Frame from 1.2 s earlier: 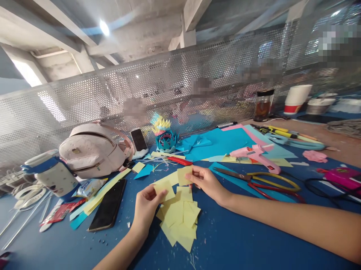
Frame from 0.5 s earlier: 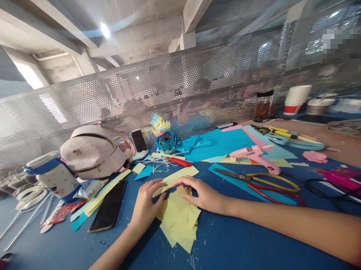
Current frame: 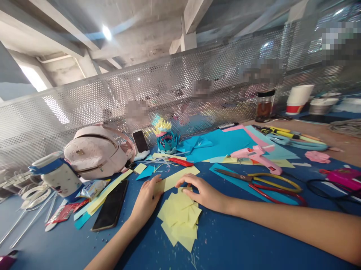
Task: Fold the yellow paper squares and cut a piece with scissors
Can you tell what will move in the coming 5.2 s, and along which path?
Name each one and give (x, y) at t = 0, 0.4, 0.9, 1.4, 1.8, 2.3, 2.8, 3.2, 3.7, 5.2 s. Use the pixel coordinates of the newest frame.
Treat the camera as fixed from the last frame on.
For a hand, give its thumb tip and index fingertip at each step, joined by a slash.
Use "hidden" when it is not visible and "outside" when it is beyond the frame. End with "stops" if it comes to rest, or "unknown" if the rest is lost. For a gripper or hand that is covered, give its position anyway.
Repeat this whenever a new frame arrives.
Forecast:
long yellow paper strip: (177, 178) (175, 179) (176, 179) (171, 177) (167, 176) (163, 167) (165, 165) (172, 207) (178, 197) (173, 187)
left hand: (160, 190)/(162, 177) (161, 190)/(163, 173) (160, 188)/(154, 185) unknown
right hand: (185, 189)/(177, 188) (185, 187)/(177, 187) (185, 187)/(178, 188) (186, 187)/(178, 189) (185, 187)/(179, 189) (188, 181)/(179, 177) (189, 177)/(180, 165) (183, 201)/(169, 182) (182, 205)/(178, 192) (182, 186)/(177, 181)

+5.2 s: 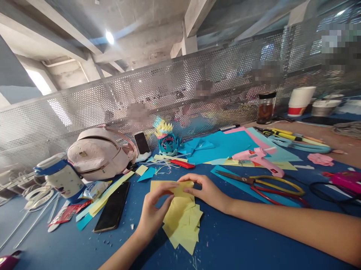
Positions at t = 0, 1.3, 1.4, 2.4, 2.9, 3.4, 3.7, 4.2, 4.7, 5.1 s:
long yellow paper strip: (174, 187) (176, 191) (177, 191) (181, 192) (181, 192) (179, 189) (177, 189) (177, 191) (178, 190) (175, 187)
left hand: (174, 194)/(177, 185) (174, 193)/(170, 187) (174, 193)/(170, 187) (176, 194)/(179, 190) (176, 195)/(179, 190) (171, 191)/(173, 187) (168, 189)/(170, 185) (169, 191)/(173, 188) (170, 191)/(173, 189) (167, 189)/(169, 185)
right hand: (183, 188)/(178, 182) (183, 188)/(184, 182) (183, 188)/(185, 182) (184, 190)/(184, 181) (183, 191)/(184, 182) (184, 187)/(188, 185) (184, 185)/(190, 186) (185, 180)/(189, 182) (186, 176)/(189, 180) (184, 180)/(189, 183)

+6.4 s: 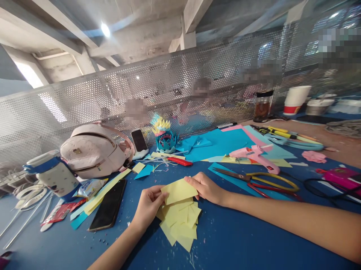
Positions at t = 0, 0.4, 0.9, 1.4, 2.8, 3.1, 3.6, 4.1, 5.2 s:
long yellow paper strip: (179, 191) (181, 192) (173, 183) (175, 178) (182, 211) (181, 211) (181, 211) (182, 208) (178, 198)
left hand: (170, 191)/(173, 189) (170, 190)/(172, 188) (167, 188)/(162, 186) (147, 175)/(154, 178) (177, 201)/(177, 203) (177, 201)/(176, 203) (179, 202)/(176, 199) (178, 200)/(170, 206) (163, 186)/(161, 195)
right hand: (184, 177)/(197, 198) (185, 176)/(199, 195) (190, 174)/(180, 171) (185, 173)/(185, 178) (181, 202)/(182, 207) (181, 202)/(181, 206) (181, 200)/(182, 205) (179, 199)/(183, 202) (182, 191)/(189, 191)

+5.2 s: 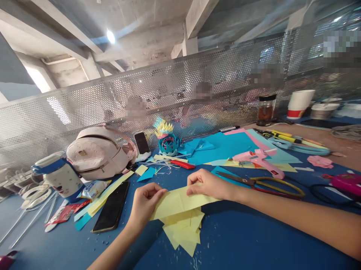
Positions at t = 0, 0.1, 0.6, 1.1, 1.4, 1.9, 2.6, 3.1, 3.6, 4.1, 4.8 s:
yellow paper rectangle: hidden hidden hidden hidden (161, 197) (163, 192) (178, 198) (179, 197) (182, 197) (181, 197) (184, 203)
yellow paper rectangle: hidden hidden hidden hidden (198, 190) (198, 186) hidden hidden hidden hidden (189, 184)
left hand: (167, 189)/(164, 197) (167, 189)/(164, 197) (166, 188)/(164, 196) (167, 188)/(165, 196) (160, 184)/(158, 192) (160, 182)/(160, 183) (177, 201)/(175, 182) (178, 196)/(175, 199) (181, 200)/(178, 196) (180, 199)/(178, 198) (178, 199)/(177, 200)
right hand: (185, 194)/(193, 194) (185, 194)/(193, 193) (185, 193)/(193, 193) (184, 193)/(193, 193) (186, 185)/(195, 187) (192, 173)/(186, 164) (181, 200)/(175, 189) (181, 197)/(180, 191) (182, 201)/(184, 192) (182, 198)/(182, 193) (182, 193)/(185, 197)

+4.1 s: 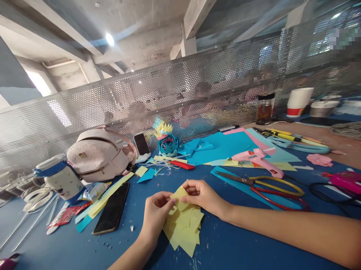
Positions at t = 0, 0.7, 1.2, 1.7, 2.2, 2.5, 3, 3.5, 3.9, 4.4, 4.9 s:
yellow paper rectangle: (180, 198) (183, 203) (183, 205) (179, 200) (176, 196) (174, 197) (178, 201) (184, 206) (181, 205) (182, 213) (183, 214)
left hand: (179, 200)/(177, 199) (176, 199)/(176, 201) (176, 200)/(177, 202) (174, 197)/(173, 198) (173, 193)/(171, 192) (176, 196)/(169, 194) (177, 196)/(173, 204) (182, 203)/(185, 210) (177, 200)/(175, 197) (180, 201)/(179, 201) (180, 201)/(180, 203)
right hand: (180, 199)/(180, 194) (181, 194)/(184, 197) (181, 193)/(186, 197) (181, 196)/(187, 200) (181, 196)/(187, 200) (182, 195)/(181, 195) (183, 202)/(184, 199) (181, 217)/(180, 200) (180, 201)/(183, 203) (180, 201)/(185, 208) (181, 202)/(185, 209)

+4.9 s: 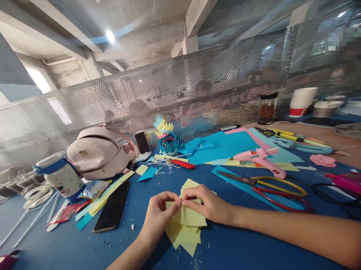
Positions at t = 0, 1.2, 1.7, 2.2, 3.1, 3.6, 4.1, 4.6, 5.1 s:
yellow paper rectangle: (185, 214) (180, 201) hidden hidden hidden hidden hidden hidden hidden
yellow paper rectangle: (191, 184) (191, 184) (191, 184) (191, 184) (191, 184) (191, 184) (191, 184) (199, 195) (185, 188)
small yellow paper square: hidden hidden (184, 192) (176, 181) stops
left hand: (182, 201)/(181, 203) (177, 198)/(173, 198) (169, 191)/(165, 197) (159, 186)/(156, 173) (157, 188)/(160, 179) (157, 188)/(160, 180) (157, 188)/(160, 180) (158, 188)/(160, 181) (171, 192)/(170, 186)
right hand: (182, 201)/(187, 209) (182, 194)/(185, 195) (184, 190)/(190, 192) (188, 180)/(182, 166) (200, 201)/(183, 179) (200, 199)/(183, 177) (201, 198)/(184, 179) (199, 199)/(184, 183) (185, 179)/(183, 182)

